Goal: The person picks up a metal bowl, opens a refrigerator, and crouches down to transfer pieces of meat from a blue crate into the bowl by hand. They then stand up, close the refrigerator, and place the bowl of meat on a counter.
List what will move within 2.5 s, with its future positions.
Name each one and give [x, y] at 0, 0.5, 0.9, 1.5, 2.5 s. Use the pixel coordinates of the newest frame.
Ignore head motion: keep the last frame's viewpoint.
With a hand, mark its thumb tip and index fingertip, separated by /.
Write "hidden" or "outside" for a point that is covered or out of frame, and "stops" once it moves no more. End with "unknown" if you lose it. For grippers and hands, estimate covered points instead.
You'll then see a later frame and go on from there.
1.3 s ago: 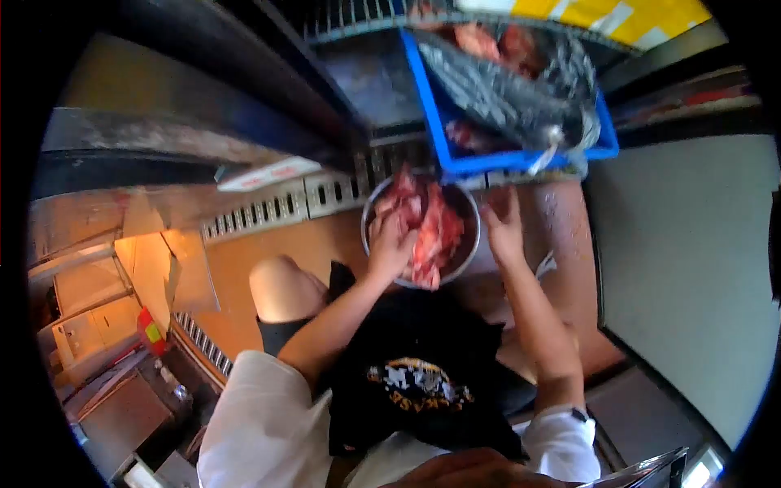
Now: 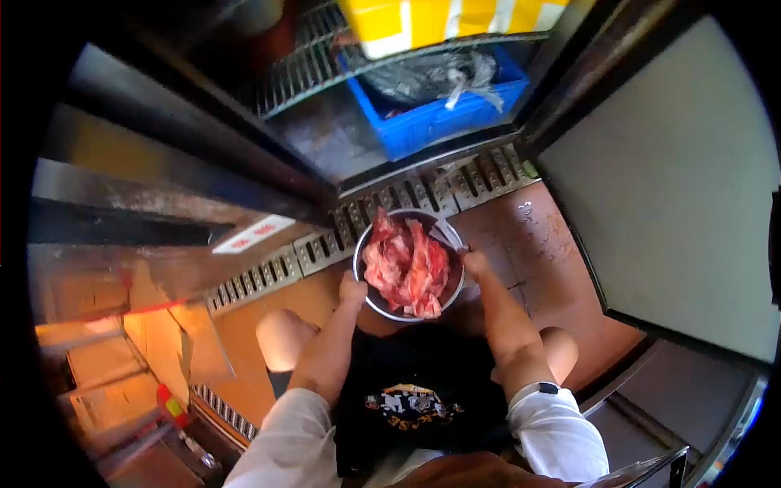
metal bowl of raw meat: [410, 265] [435, 273] [652, 486] [658, 483] [681, 484]
refrigerator door: [665, 195] [665, 195] [665, 195] [665, 195] [455, 84]
left hand: [362, 277]/[359, 270] [357, 278]/[359, 262] [660, 487]/[681, 450] unknown
right hand: [458, 245]/[461, 240] [526, 281]/[528, 279] outside outside outside

